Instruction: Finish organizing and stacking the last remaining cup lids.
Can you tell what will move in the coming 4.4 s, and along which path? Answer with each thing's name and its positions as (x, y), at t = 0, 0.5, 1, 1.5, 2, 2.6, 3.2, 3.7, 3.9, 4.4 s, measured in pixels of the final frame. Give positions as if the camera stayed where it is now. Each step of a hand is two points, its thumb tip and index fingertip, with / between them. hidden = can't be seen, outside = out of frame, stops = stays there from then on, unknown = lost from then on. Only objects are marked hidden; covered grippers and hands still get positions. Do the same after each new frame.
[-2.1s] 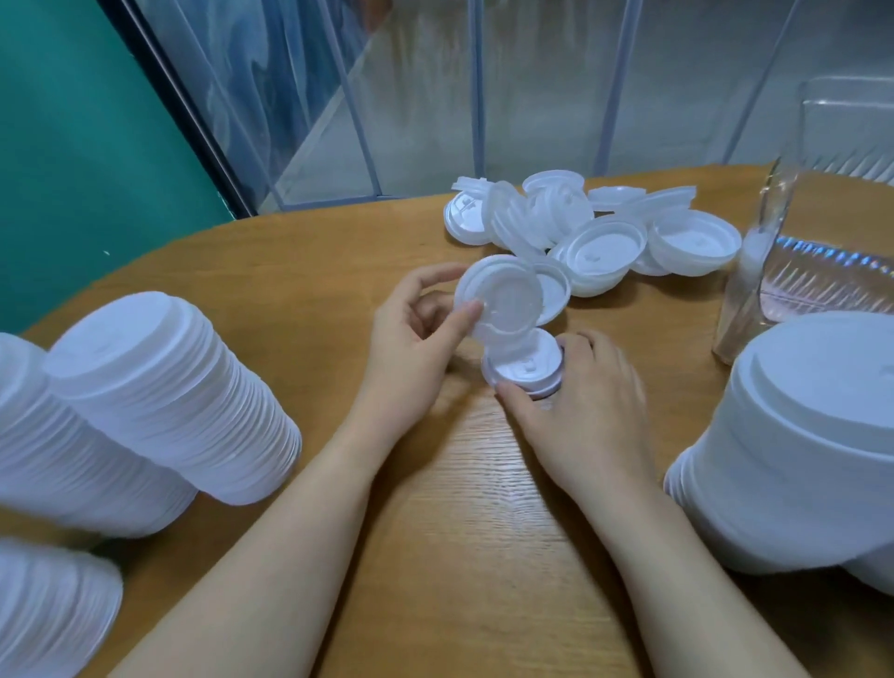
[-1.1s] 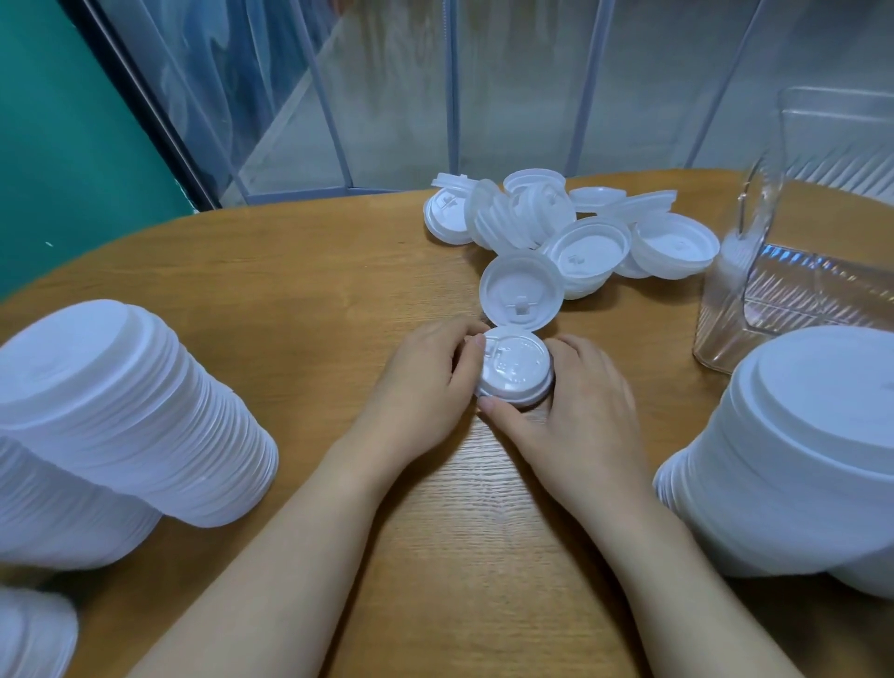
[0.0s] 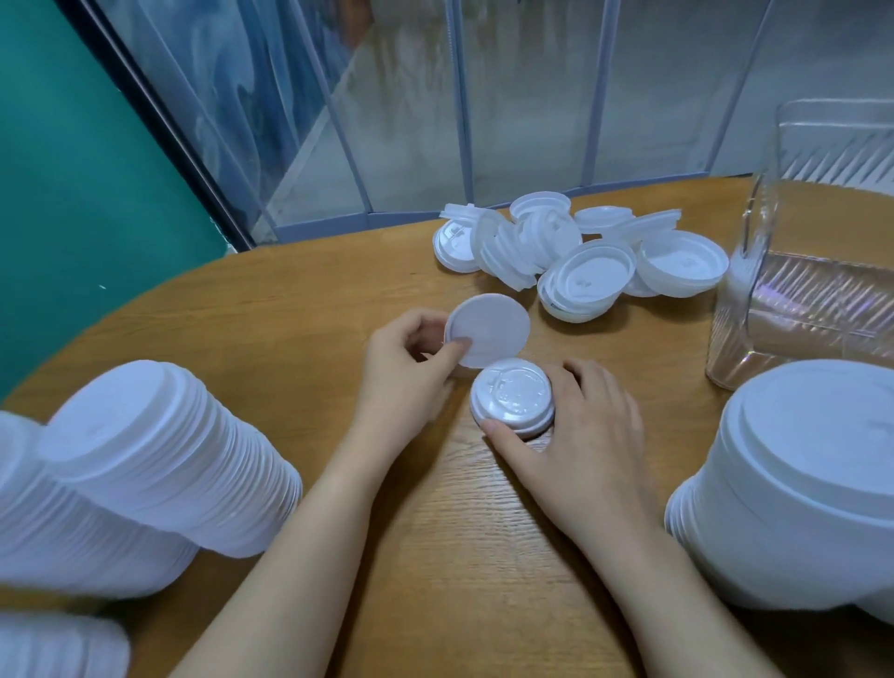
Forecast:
short stack of white cup lids: (511, 401) (515, 408) (515, 404) (519, 394) (526, 391) (528, 389) stops
white plastic cup lid: (487, 331) (510, 368) (515, 388) (520, 383) (528, 380) (531, 376) (530, 376) hidden hidden hidden
nested white cup lids: (497, 253) (497, 253) (497, 253) (497, 253) (511, 243) (509, 250) (482, 338) (527, 371) stops
left hand: (464, 343)/(462, 332) (474, 381)/(482, 358) (459, 395)/(490, 382) (494, 273)/(470, 259) (531, 283)/(494, 226) (527, 285)/(494, 233) (490, 341)/(477, 288) (547, 397)/(528, 335) (548, 401)/(531, 337) (551, 386)/(539, 342)
right hand: (489, 420)/(538, 375) (486, 420)/(541, 376) (476, 427)/(532, 368) (494, 410)/(541, 369) (504, 403)/(542, 373) (500, 406)/(544, 375) (495, 424)/(545, 377) (499, 417)/(582, 327) (502, 419)/(574, 332) (507, 409)/(561, 352)

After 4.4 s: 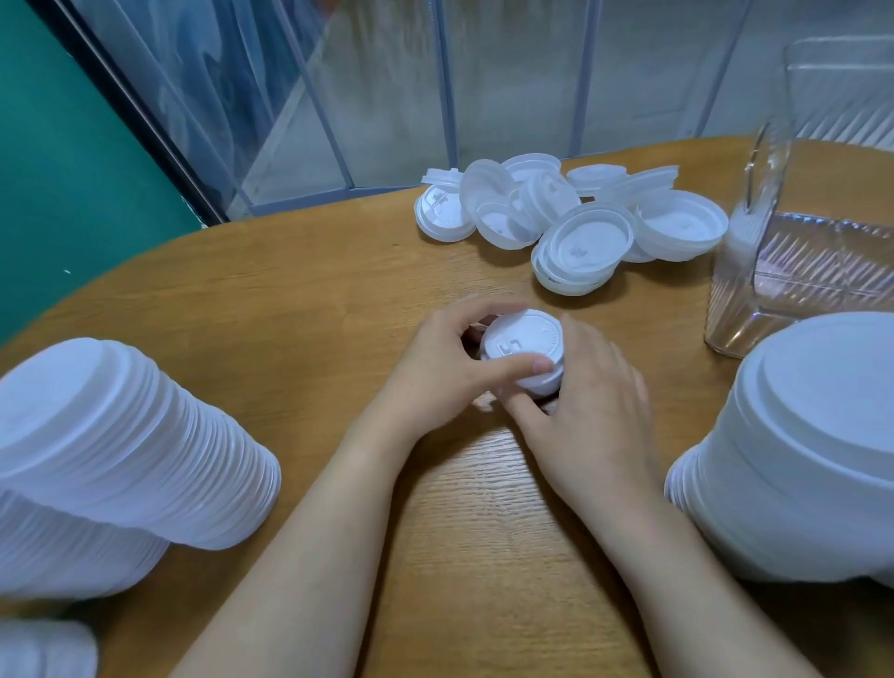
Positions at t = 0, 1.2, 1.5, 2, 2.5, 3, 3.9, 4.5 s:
white plastic cup lid: (588, 240) (475, 263) (505, 310) (524, 338) stops
white plastic cup lid: hidden (574, 251) (574, 251) (574, 251) (574, 251) (574, 251) (530, 258) (460, 271)
white plastic cup lid: hidden hidden hidden (572, 277) (572, 277) (572, 277) (543, 277) (502, 278)
left hand: (544, 357)/(531, 311) (458, 285)/(448, 284) (475, 313)/(468, 302) (487, 320)/(488, 319) (492, 316)/(503, 328) (516, 271)/(518, 265) (530, 294)/(503, 273) (428, 274)/(414, 280)
right hand: (498, 383)/(554, 322) (496, 379)/(553, 335) (494, 377)/(550, 338) (487, 374)/(572, 306) (492, 371)/(547, 317) (492, 379)/(547, 323) stops

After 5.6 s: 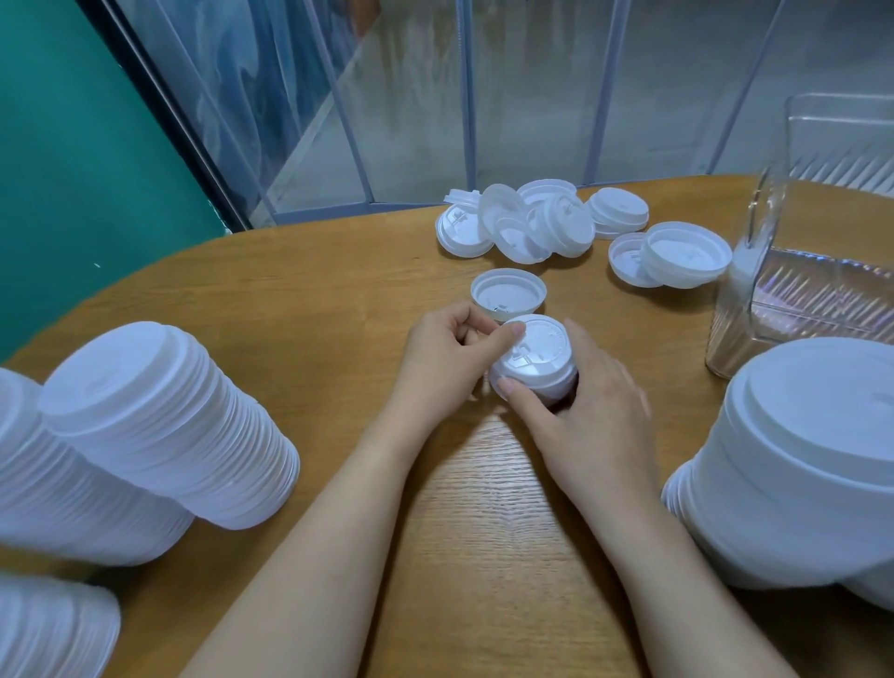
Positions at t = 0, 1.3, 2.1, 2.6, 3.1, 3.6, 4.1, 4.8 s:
white plastic cup lid: (507, 294) (472, 298) (492, 305) (529, 347) (535, 347) (545, 347) (542, 343) (538, 345)
white plastic cup lid: (521, 240) (521, 240) (521, 240) (521, 240) (521, 240) (521, 240) (525, 244) (484, 267)
left hand: (517, 326)/(497, 342) (466, 332)/(469, 326) (458, 306)/(471, 286) (502, 327)/(512, 323) (501, 333)/(512, 323) (501, 329)/(516, 329) (468, 272)/(502, 238) (469, 288)/(464, 284)
right hand: (504, 380)/(557, 321) (505, 385)/(549, 340) (503, 392)/(548, 339) (499, 390)/(546, 338) (492, 389)/(551, 324) (505, 378)/(545, 335) (502, 379)/(550, 336) (495, 378)/(553, 341)

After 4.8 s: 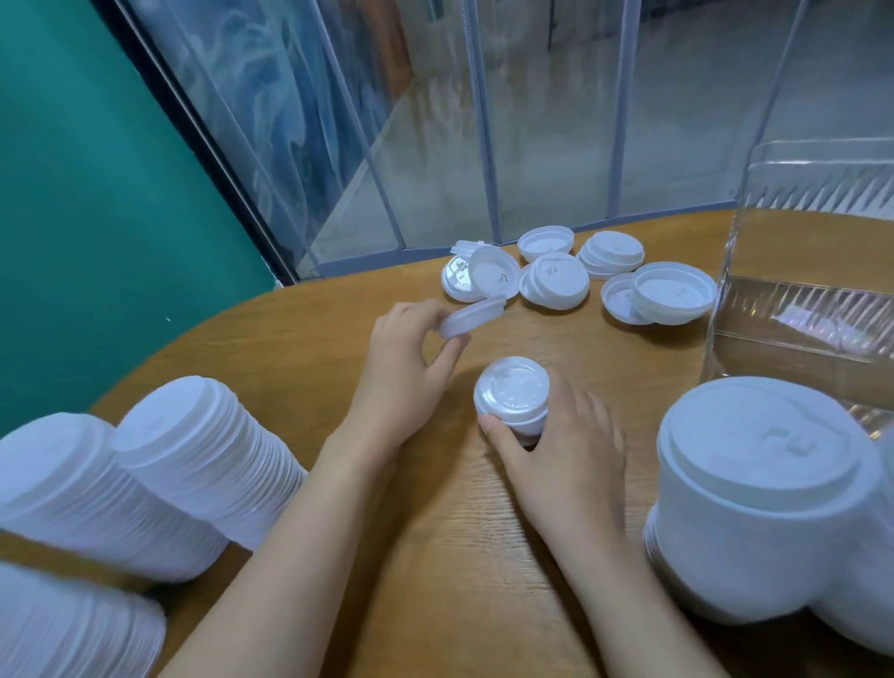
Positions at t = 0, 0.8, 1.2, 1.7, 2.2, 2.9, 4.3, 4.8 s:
white plastic cup lid: (472, 316) (509, 376) (509, 383) (510, 384) (510, 383) (509, 383) hidden hidden
white plastic cup lid: (494, 273) (494, 273) (494, 273) (491, 272) (496, 274) (452, 388) (499, 380) (503, 381)
left hand: (459, 335)/(455, 332) (485, 365)/(482, 357) (494, 376)/(491, 369) (477, 285)/(453, 267) (478, 276)/(478, 288) (422, 359)/(433, 359) (496, 391)/(492, 350) (504, 398)/(499, 356)
right hand: (485, 415)/(543, 379) (484, 426)/(546, 366) (482, 429)/(546, 359) (481, 414)/(542, 364) (486, 412)/(542, 365) (480, 411)/(532, 370) (475, 414)/(534, 367) (474, 418)/(544, 353)

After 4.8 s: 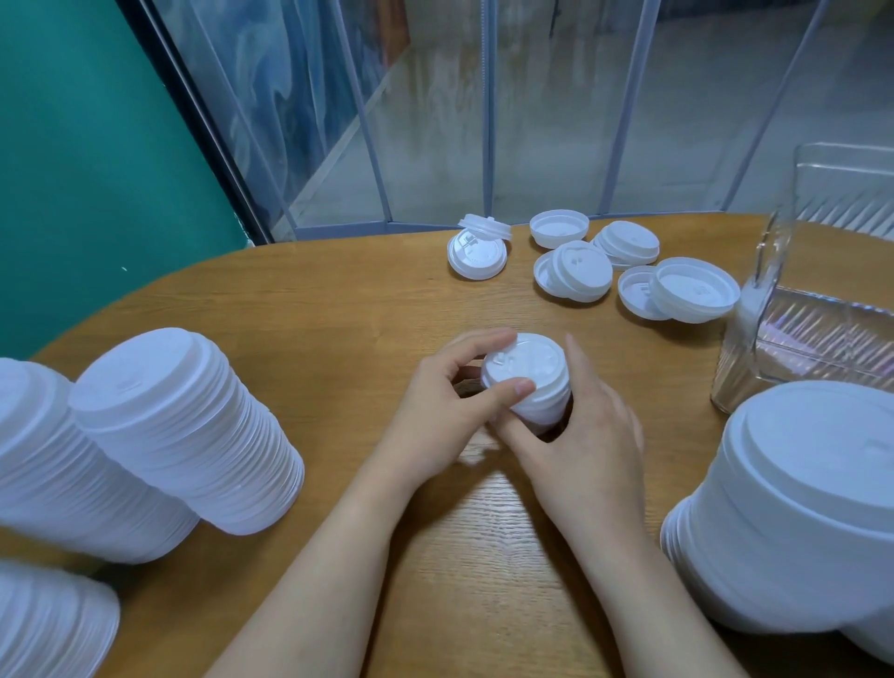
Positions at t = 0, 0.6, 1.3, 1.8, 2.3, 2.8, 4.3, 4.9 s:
white plastic cup lid: (486, 226) (486, 226) (496, 229) (475, 311) (429, 340) (521, 355) (519, 367) hidden
white plastic cup lid: (476, 252) (476, 252) (490, 248) (454, 328) (473, 310) (473, 310) (454, 312) (514, 343)
left hand: (525, 384)/(521, 338) (491, 277)/(438, 231) (514, 268)/(479, 216) (497, 346)/(455, 274) (486, 378)/(425, 297) (555, 405)/(526, 326) (490, 352)/(458, 294) (532, 404)/(510, 338)
right hand: (489, 403)/(564, 339) (496, 401)/(552, 342) (495, 405)/(544, 340) (498, 402)/(542, 345) (499, 406)/(542, 343) (494, 421)/(536, 338) (481, 447)/(517, 360) (486, 431)/(524, 359)

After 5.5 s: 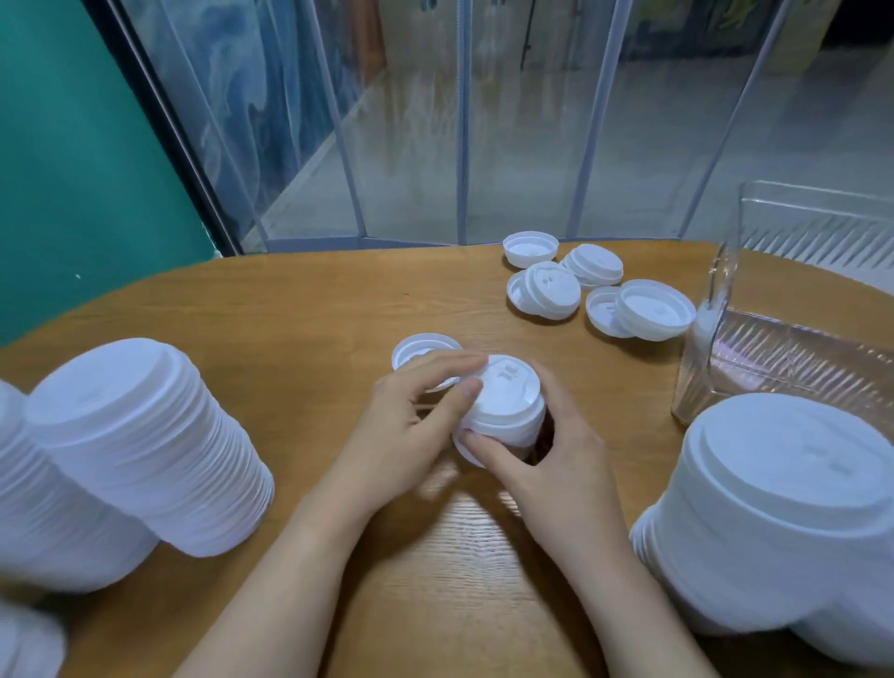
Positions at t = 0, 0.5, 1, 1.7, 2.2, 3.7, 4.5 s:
white plastic cup lid: (500, 384) (487, 389) (488, 392) (482, 391) (487, 389) hidden hidden
white plastic cup lid: (426, 356) (427, 364) (419, 378) (405, 405) (395, 359) (493, 379) (501, 384)
left hand: (474, 384)/(487, 361) (452, 387)/(412, 323) (456, 395)/(411, 331) (444, 433)/(399, 373) (427, 397)/(385, 330) (501, 430)/(492, 351) (480, 355)/(486, 348)

